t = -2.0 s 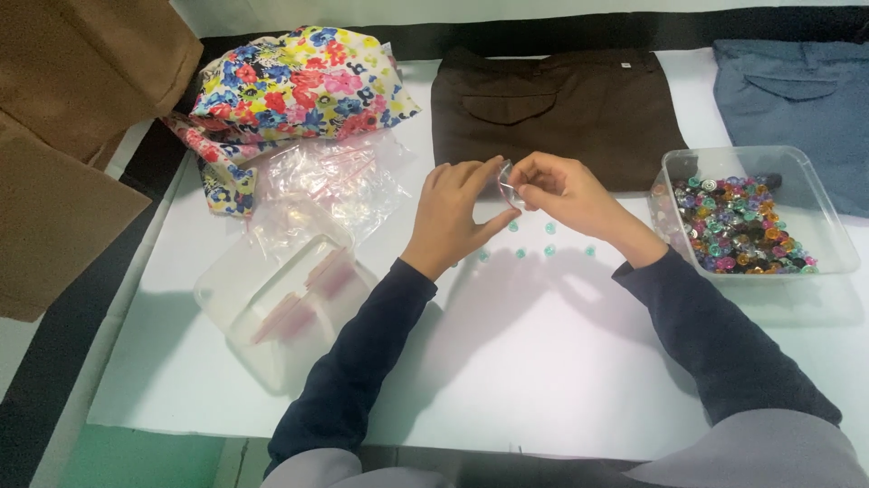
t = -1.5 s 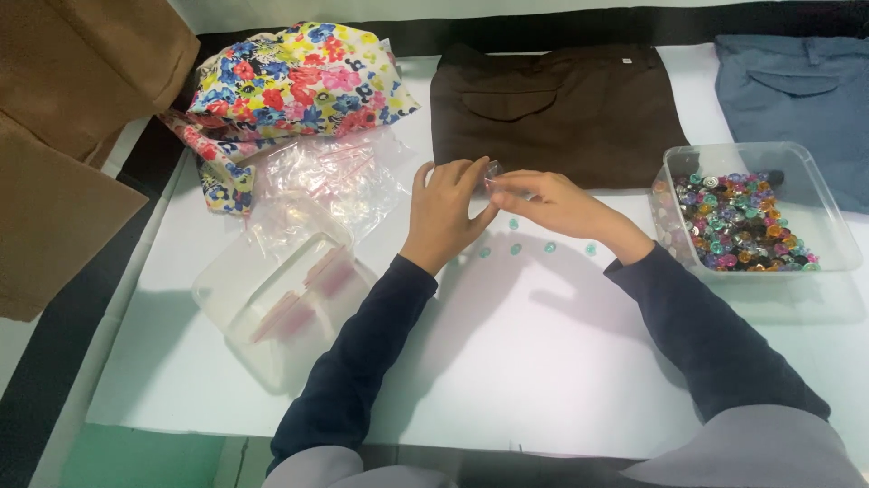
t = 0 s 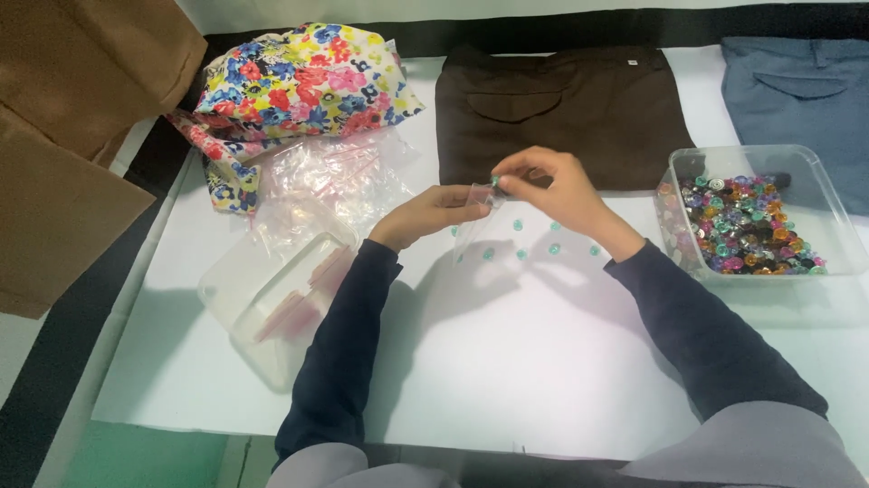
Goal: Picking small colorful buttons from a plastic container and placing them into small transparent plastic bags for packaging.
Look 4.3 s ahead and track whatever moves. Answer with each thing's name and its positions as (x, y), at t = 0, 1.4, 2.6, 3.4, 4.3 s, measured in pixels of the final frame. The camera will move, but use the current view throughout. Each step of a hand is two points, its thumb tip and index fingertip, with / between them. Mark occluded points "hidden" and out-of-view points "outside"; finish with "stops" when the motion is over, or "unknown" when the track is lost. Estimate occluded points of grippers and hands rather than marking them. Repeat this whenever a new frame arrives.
small clear zip bag: (475, 217) (491, 200) (473, 194) (429, 158) (496, 194)
teal button: (487, 253) (507, 176) hidden hidden hidden
teal button: (459, 258) (459, 258) (505, 162) hidden hidden
left hand: (495, 205)/(492, 194) (514, 212)/(501, 178) (489, 208)/(473, 173) (455, 159)/(425, 138) (518, 211)/(499, 180)
right hand: (500, 183)/(496, 172) (511, 183)/(501, 170) (505, 173)/(506, 141) (460, 253)/(451, 238) (508, 188)/(506, 185)

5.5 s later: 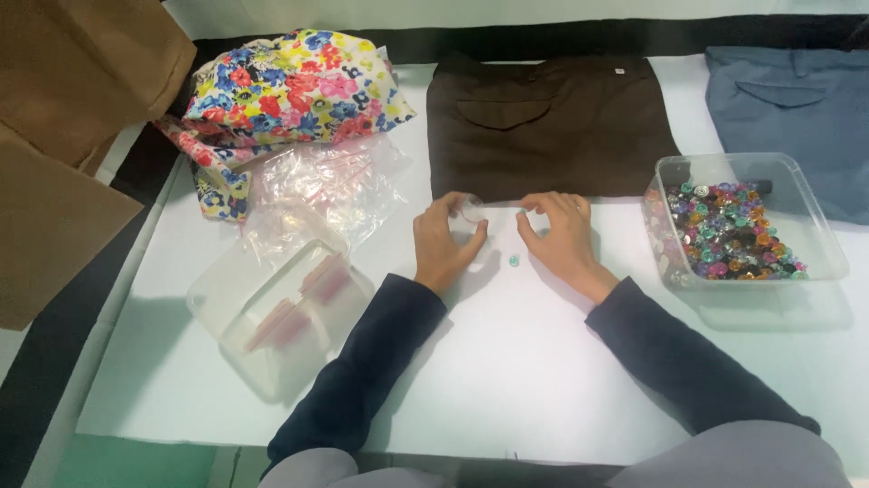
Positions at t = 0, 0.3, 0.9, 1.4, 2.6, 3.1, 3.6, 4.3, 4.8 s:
small clear zip bag: (468, 217) (486, 241) (497, 248) (483, 240) (493, 239) (480, 230) (509, 247) (467, 211) (504, 236)
left hand: (488, 223)/(463, 199) (502, 246)/(493, 220) (501, 262)/(499, 234) (497, 247)/(481, 219) (506, 258)/(491, 216) (498, 245)/(474, 204) (520, 261)/(514, 215) (482, 212)/(458, 188) (526, 256)/(504, 213)
right hand: (520, 215)/(523, 208) (525, 224)/(533, 223) (509, 244)/(509, 236) (508, 262)/(501, 246) (526, 229)/(519, 224) (536, 238)/(536, 234) (526, 242)/(531, 237) (549, 250)/(548, 230) (552, 250)/(552, 238)

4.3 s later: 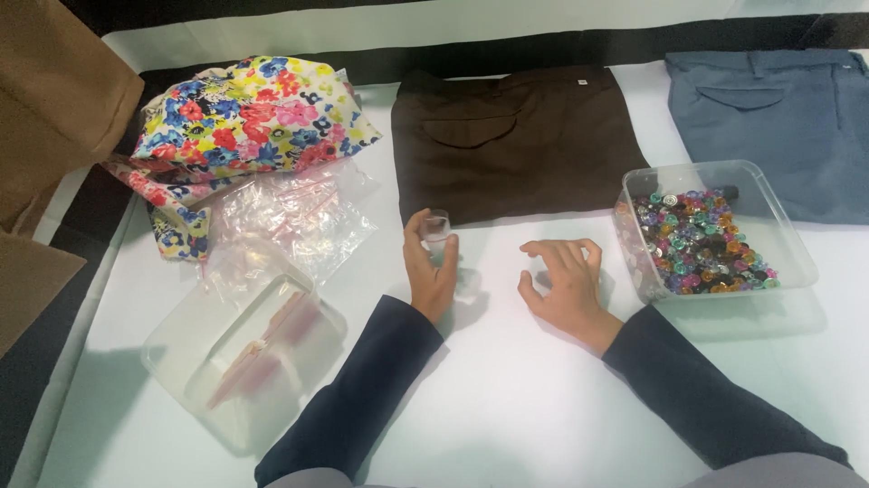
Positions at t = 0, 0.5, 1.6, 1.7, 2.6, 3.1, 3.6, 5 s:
small clear zip bag: (437, 236) (476, 259) (432, 247) (436, 245) (462, 253) (482, 253) (495, 264) (483, 232)
left hand: (452, 237)/(426, 212) (501, 279)/(474, 236) (437, 233)/(411, 212) (454, 241)/(422, 215) (485, 259)/(455, 220) (501, 268)/(477, 223) (507, 285)/(494, 238) (485, 267)/(483, 246)
right hand: (524, 269)/(521, 250) (526, 271)/(525, 258) (546, 257)/(544, 245) (543, 255)/(541, 243) (540, 278)/(530, 248) (540, 271)/(533, 259) (495, 279)/(508, 241) (486, 246)/(481, 253)

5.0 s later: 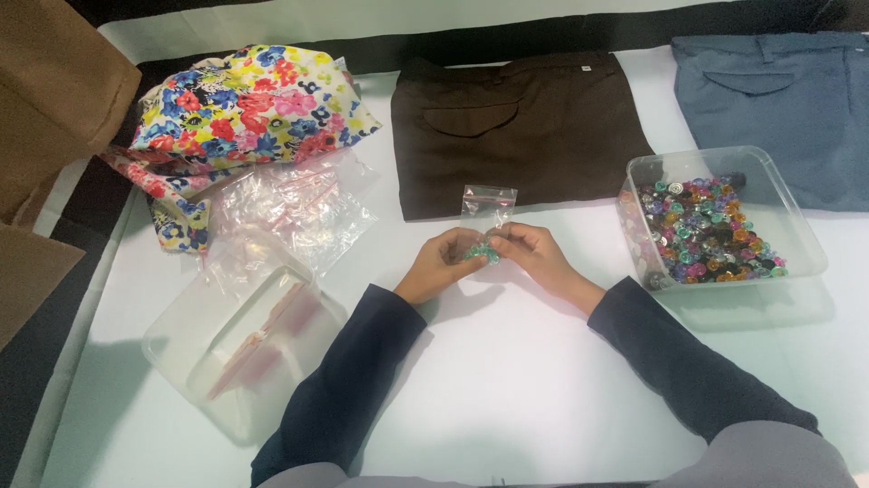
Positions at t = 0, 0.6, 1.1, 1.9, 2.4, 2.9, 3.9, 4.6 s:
left hand: (488, 258)/(485, 237) (484, 256)/(484, 244) (484, 261)/(484, 250) (488, 267)/(479, 272) (490, 265)/(477, 273) (485, 257)/(478, 258) (492, 257)/(485, 250) (490, 253)/(479, 260)
right hand: (489, 237)/(484, 244) (489, 245)/(482, 239) (490, 240)/(485, 237) (487, 260)/(485, 251) (483, 265)/(483, 255) (490, 250)/(487, 236) stops

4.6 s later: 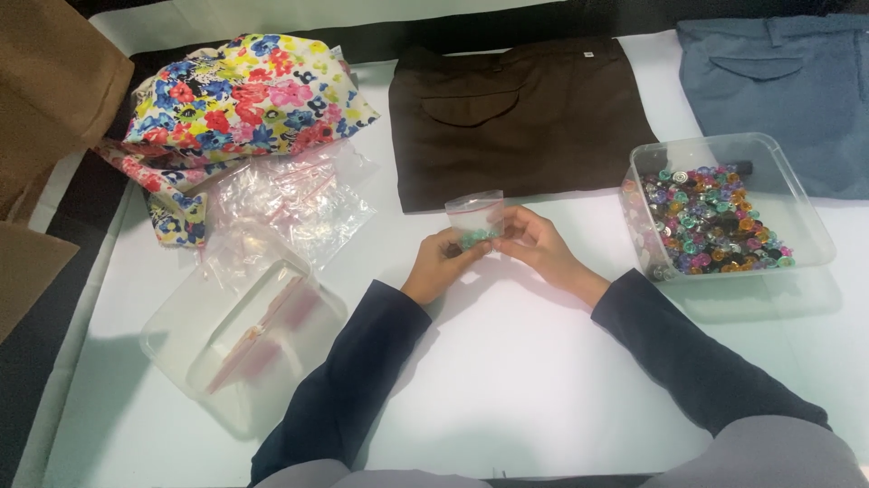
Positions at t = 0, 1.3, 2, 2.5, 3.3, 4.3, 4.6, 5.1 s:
left hand: (492, 245)/(481, 252) (469, 236)/(477, 228) (472, 236)/(476, 231) (478, 242)/(479, 229) (481, 247)/(479, 237) (471, 245)/(475, 241) (477, 251)/(479, 239) (477, 243)/(481, 233)
right hand: (492, 244)/(487, 224) (500, 227)/(497, 217) (491, 241)/(490, 216) (480, 262)/(481, 219) (479, 259)/(477, 226) (478, 254)/(475, 236) (479, 252)/(475, 236) (481, 246)/(476, 234)

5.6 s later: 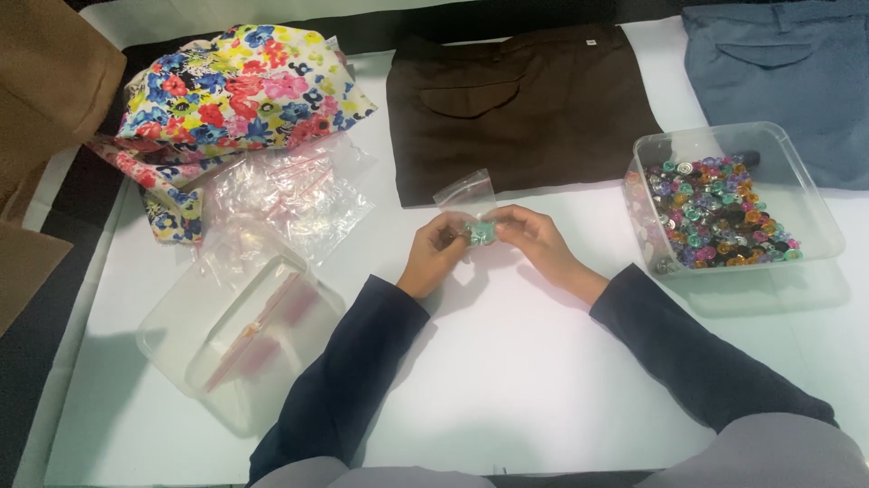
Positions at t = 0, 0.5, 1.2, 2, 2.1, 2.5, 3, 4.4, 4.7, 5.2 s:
small clear zip bag: (471, 209) (476, 213) (485, 232) (484, 226) (484, 227) (479, 222) (468, 216) (485, 206) stops
left hand: (472, 238)/(474, 229) (474, 237)/(479, 223) (483, 246)/(484, 223) (478, 239)/(480, 220) (479, 239)/(481, 220) (492, 248)/(485, 221) (487, 244)/(479, 219) (480, 226)/(481, 219) (488, 236)/(484, 222) (486, 250)/(475, 237)

